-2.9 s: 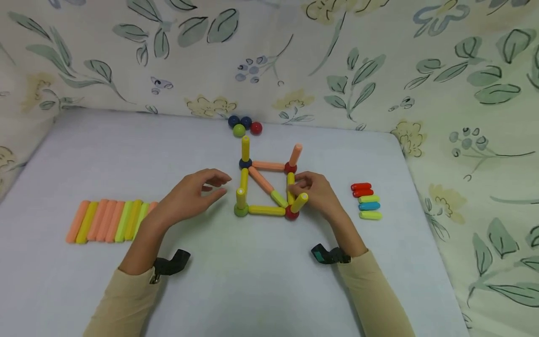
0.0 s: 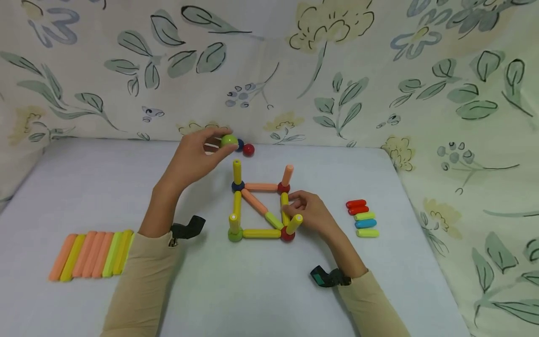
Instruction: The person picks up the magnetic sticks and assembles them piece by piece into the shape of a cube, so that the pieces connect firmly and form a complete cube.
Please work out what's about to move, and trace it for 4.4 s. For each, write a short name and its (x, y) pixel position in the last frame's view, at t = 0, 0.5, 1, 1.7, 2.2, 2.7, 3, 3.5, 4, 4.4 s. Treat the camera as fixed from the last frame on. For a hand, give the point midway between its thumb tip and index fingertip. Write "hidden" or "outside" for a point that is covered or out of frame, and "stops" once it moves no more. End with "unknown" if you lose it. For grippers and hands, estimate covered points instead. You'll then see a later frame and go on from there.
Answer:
green magnetic ball: (229, 142) (236, 157) stops
red magnetic ball: (248, 150) (248, 150) (248, 150) (248, 150) (248, 150) (248, 150) (248, 150) (250, 151) (246, 145) (231, 130)
left hand: (233, 143) (240, 160) (241, 159) (240, 162) (240, 155) (227, 142) (237, 145) (248, 152) (245, 144) (233, 129)

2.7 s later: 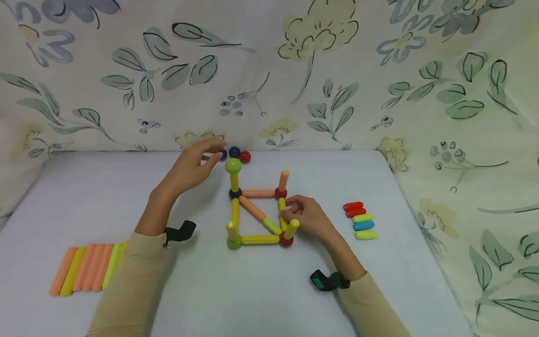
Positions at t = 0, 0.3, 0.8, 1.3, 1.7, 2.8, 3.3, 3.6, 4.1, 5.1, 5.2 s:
red magnetic ball: (245, 157) (245, 157) (246, 158) (241, 152) (226, 138) (287, 164) stops
left hand: (222, 150) (232, 152) (244, 158) (240, 151) (228, 136) (291, 167) (292, 166) (279, 151) (223, 130) (224, 152) (225, 152)

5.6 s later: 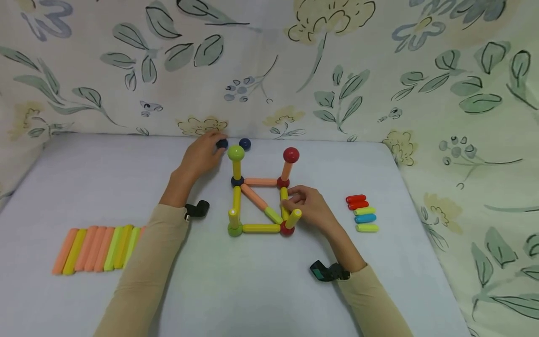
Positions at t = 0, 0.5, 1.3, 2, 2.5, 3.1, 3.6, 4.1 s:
dark blue magnetic ball: (221, 143) (217, 147) (225, 143) (300, 202) (300, 207) stops
left hand: (224, 143) (217, 146) (228, 147) (303, 206) (303, 213) (298, 205) (261, 172) (226, 137)

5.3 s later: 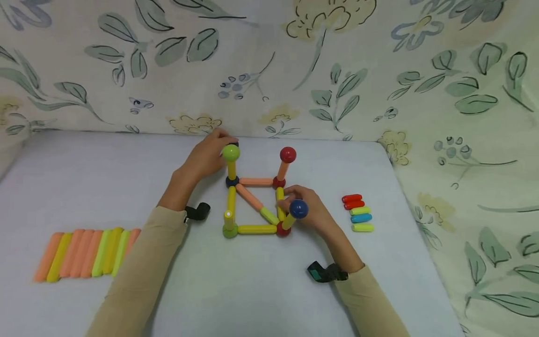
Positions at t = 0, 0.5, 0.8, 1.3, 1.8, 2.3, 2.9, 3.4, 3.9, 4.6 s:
dark blue magnetic ball: (234, 145) (222, 150) (217, 151) (203, 159) (213, 181) (226, 205) (226, 208) stops
long salmon magnetic stick: (125, 269) (125, 269) (125, 269) (125, 269) (125, 269) (125, 269) (125, 269) (125, 269) (125, 269) (141, 256)
left hand: (231, 148) (225, 151) (221, 153) (206, 160) (215, 185) (228, 210) (230, 215) (196, 203) (141, 229) (145, 242)

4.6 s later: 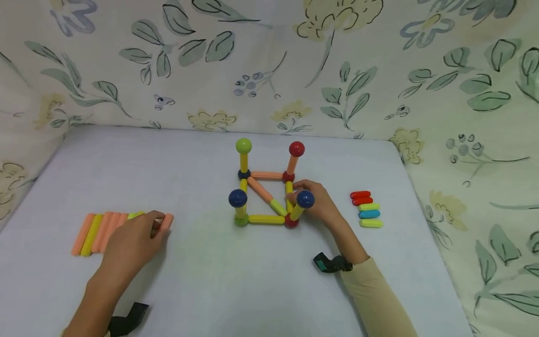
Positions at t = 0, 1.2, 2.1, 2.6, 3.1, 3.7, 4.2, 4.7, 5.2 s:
long salmon magnetic stick: (163, 230) (223, 188) (240, 187) stops
left hand: (165, 226) (223, 184) (237, 191) (240, 192) (234, 182) (238, 189) stops
right hand: (289, 193) (289, 193) (289, 192) (289, 192) (289, 192) (289, 192) (289, 192) (294, 188) (335, 193)

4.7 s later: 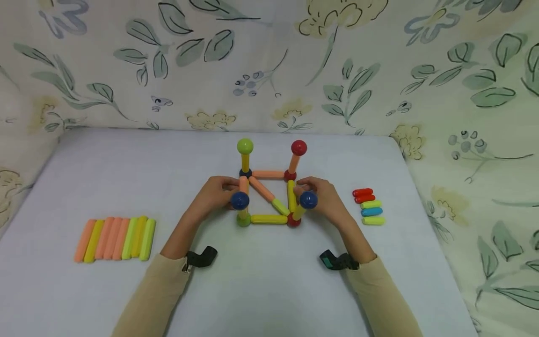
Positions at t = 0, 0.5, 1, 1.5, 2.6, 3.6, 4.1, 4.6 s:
short lime magnetic stick: (374, 220) (373, 220) (372, 220) (374, 225) (339, 204) (279, 166) (254, 164) (246, 168)
right hand: (296, 187) (337, 192) (365, 222) (371, 229) (339, 203) (283, 165) (257, 165) (248, 166)

